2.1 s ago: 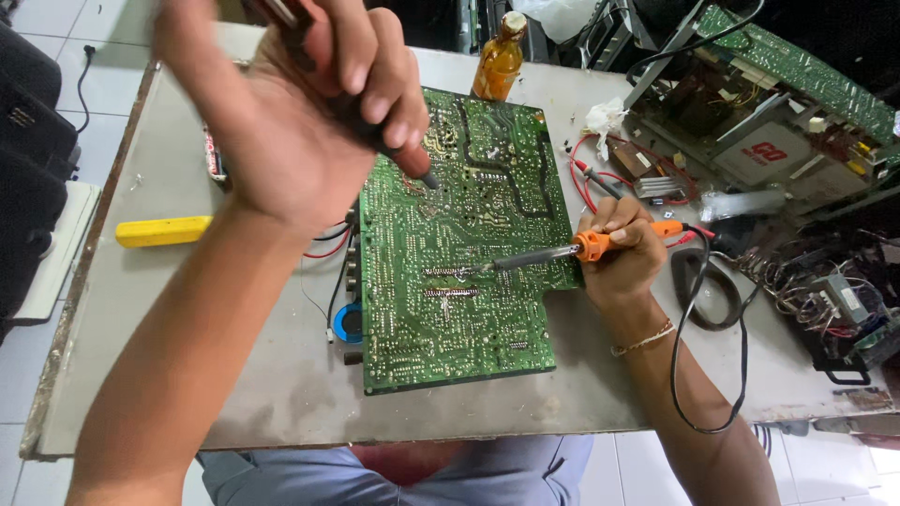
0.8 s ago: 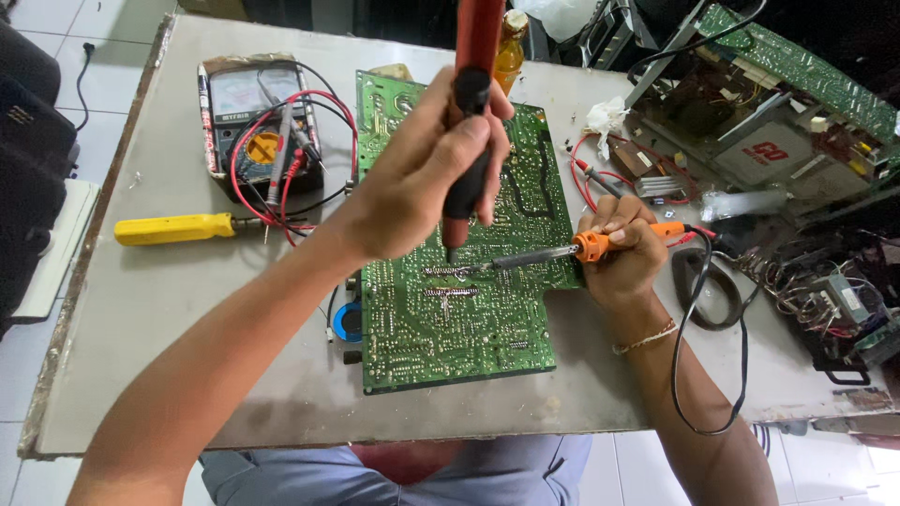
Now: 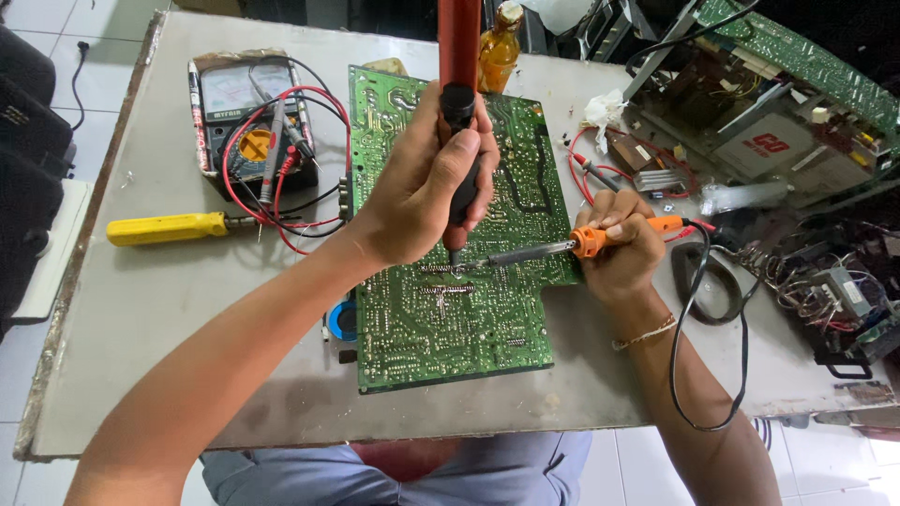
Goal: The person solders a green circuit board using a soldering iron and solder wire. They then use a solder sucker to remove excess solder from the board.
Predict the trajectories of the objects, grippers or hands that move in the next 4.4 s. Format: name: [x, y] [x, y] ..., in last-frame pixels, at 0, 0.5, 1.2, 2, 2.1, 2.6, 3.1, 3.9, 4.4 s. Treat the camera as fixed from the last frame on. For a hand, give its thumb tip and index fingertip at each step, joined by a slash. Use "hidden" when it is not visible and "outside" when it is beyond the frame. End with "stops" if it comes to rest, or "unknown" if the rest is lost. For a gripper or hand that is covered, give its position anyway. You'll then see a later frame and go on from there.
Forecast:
red and black solder sucker: [457, 119] [451, 117] [452, 119] [446, 126] [416, 114] [327, 112] [421, 125] [461, 127] [429, 123]
left hand: [478, 134]/[489, 138] [471, 127]/[483, 134] [472, 126]/[482, 135] [472, 132]/[481, 135] [408, 94]/[444, 96] outside/[305, 111] [423, 76]/[450, 73] [479, 138]/[490, 135] [441, 86]/[447, 81]

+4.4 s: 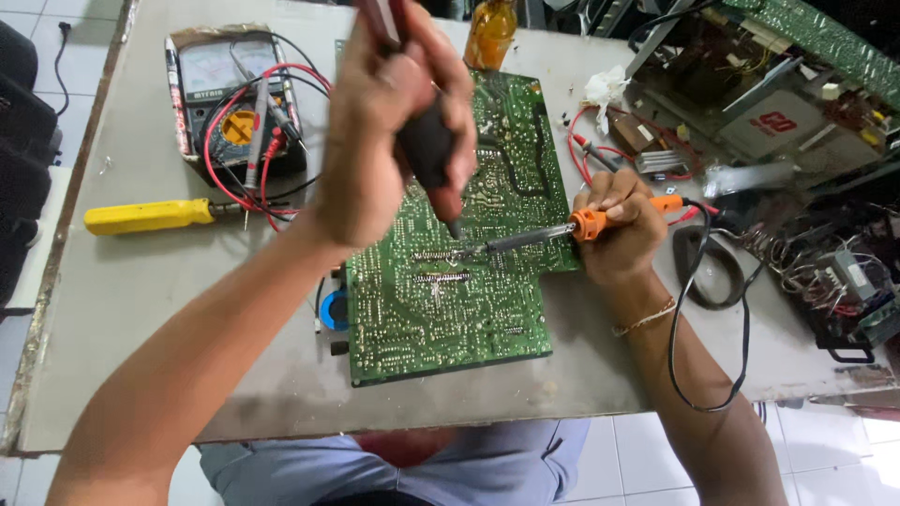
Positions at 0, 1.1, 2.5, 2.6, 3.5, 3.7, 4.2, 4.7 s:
red and black solder sucker: [415, 101] [438, 113] [435, 115] [410, 103] [398, 114] [437, 106] [445, 103] [455, 110]
left hand: [427, 59]/[434, 54] [450, 88]/[470, 81] [457, 115]/[471, 112] [417, 84]/[430, 71] [365, 35]/[420, 58] [454, 98]/[468, 78] [464, 110]/[478, 93] [474, 120]/[484, 108]

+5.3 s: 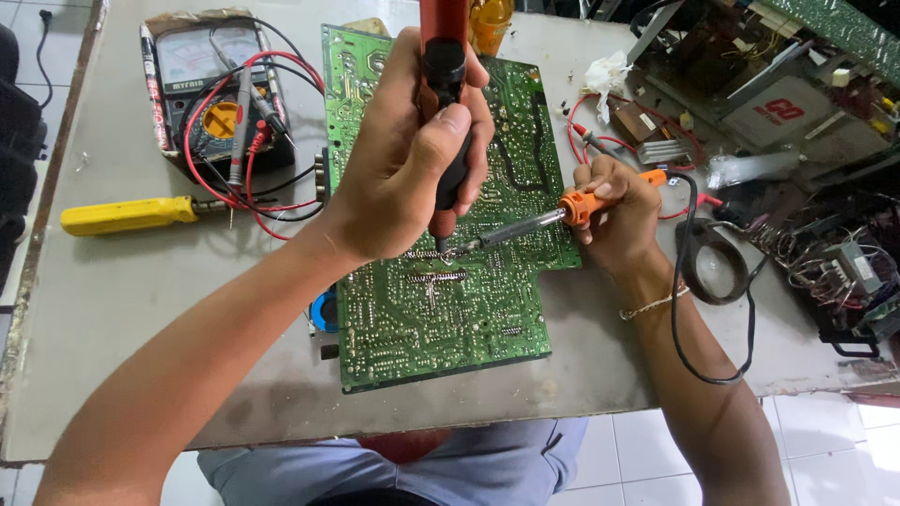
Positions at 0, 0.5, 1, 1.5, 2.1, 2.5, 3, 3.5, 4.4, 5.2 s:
red and black solder sucker: [444, 96] [448, 104] [463, 133] [478, 154] [488, 165] [460, 128] [422, 96] [422, 95] [288, 83] [419, 90]
left hand: [465, 104]/[476, 93] [470, 124]/[480, 105] [485, 176]/[499, 145] [494, 207]/[508, 170] [497, 215]/[511, 180] [482, 169]/[487, 146] [436, 97]/[449, 92] [434, 85]/[443, 91] outside/[266, 71] [425, 45]/[447, 44]
right hand: [603, 191]/[604, 196] [609, 201]/[612, 204] [607, 203]/[618, 208] [608, 201]/[620, 207] [609, 201]/[614, 206] [608, 202]/[611, 205] [608, 201]/[614, 206] [609, 200]/[615, 205] [614, 204]/[611, 204] [613, 206]/[610, 204]

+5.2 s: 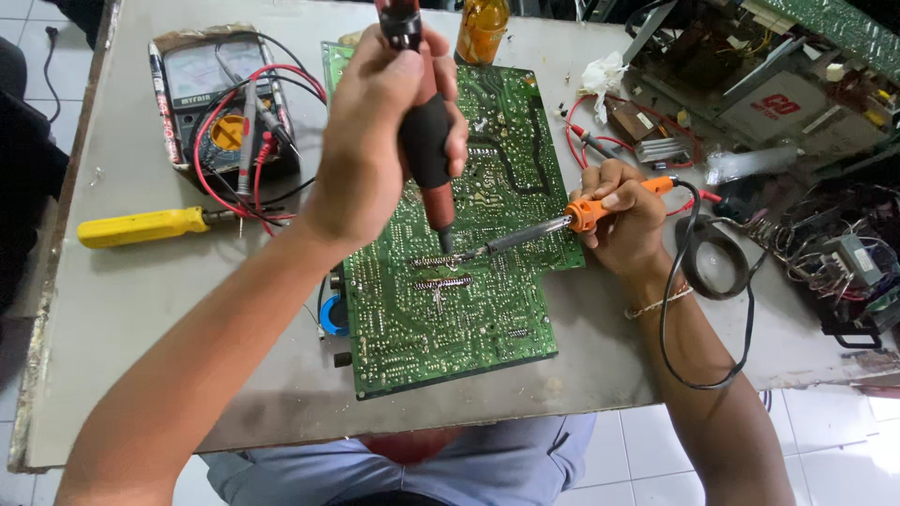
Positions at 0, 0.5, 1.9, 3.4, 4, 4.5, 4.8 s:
red and black solder sucker: [418, 101] [432, 99] [296, 104] [449, 107] [509, 140] [328, 99] [279, 90]
left hand: [423, 60]/[443, 57] [449, 104]/[460, 96] outside/[329, 66] [463, 118]/[478, 127] [513, 191]/[517, 194] outside/[333, 145] outside/[222, 98]

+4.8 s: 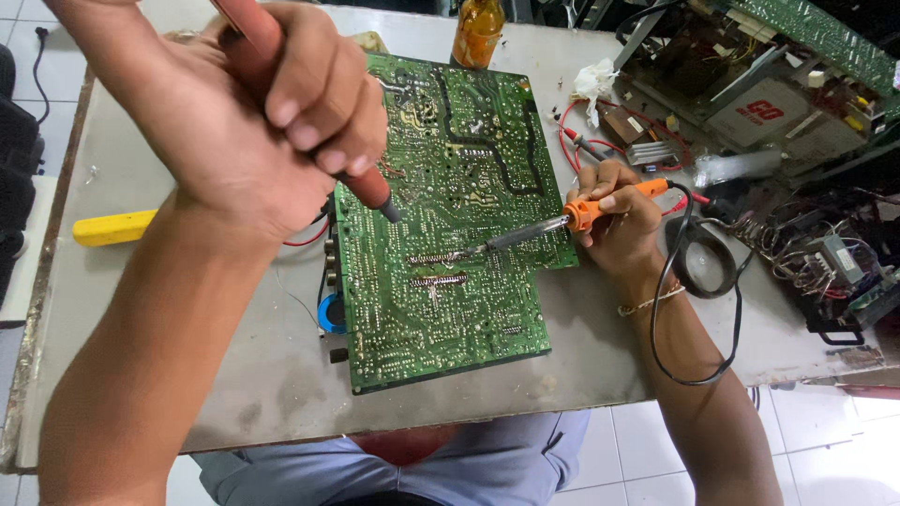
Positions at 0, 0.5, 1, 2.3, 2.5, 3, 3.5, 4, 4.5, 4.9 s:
red and black solder sucker: [292, 87] [398, 98] [448, 108] [345, 101] [341, 100] [444, 103] [443, 109] [480, 133] [371, 101] [327, 107]
left hand: outside/[234, 95] [387, 46]/[422, 57] [464, 119]/[475, 124] outside/[361, 153] outside/[389, 32] [463, 99]/[477, 101] [459, 118]/[467, 121] [497, 175]/[503, 177] [216, 25]/[353, 132] [286, 2]/[294, 74]

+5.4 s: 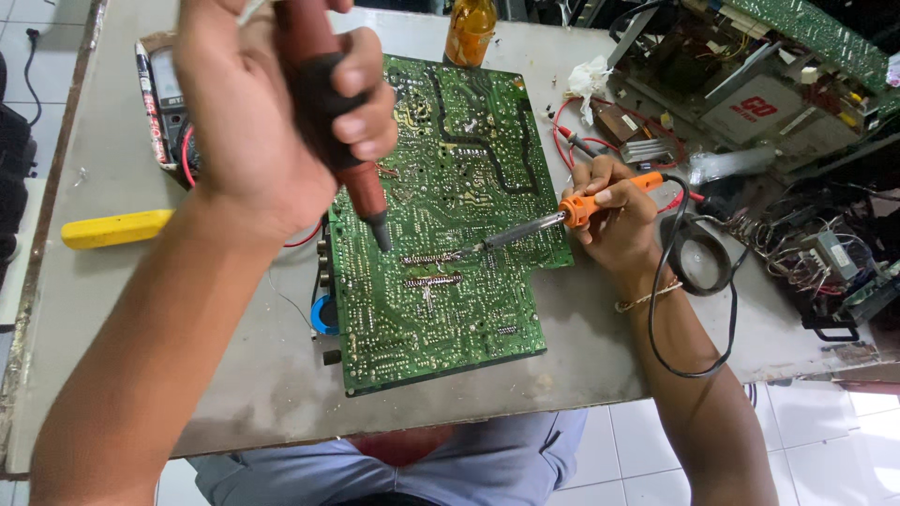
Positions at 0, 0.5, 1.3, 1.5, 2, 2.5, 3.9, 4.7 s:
red and black solder sucker: [326, 91] [435, 105] [474, 171] [480, 310] [493, 317] [403, 153] [292, 110] [269, 103]
left hand: outside/[337, 25] [451, 118]/[465, 116] [488, 214]/[498, 205] [488, 322]/[499, 307] [503, 319]/[511, 297] [440, 272]/[469, 192] outside/[231, 95] outside/[209, 55]

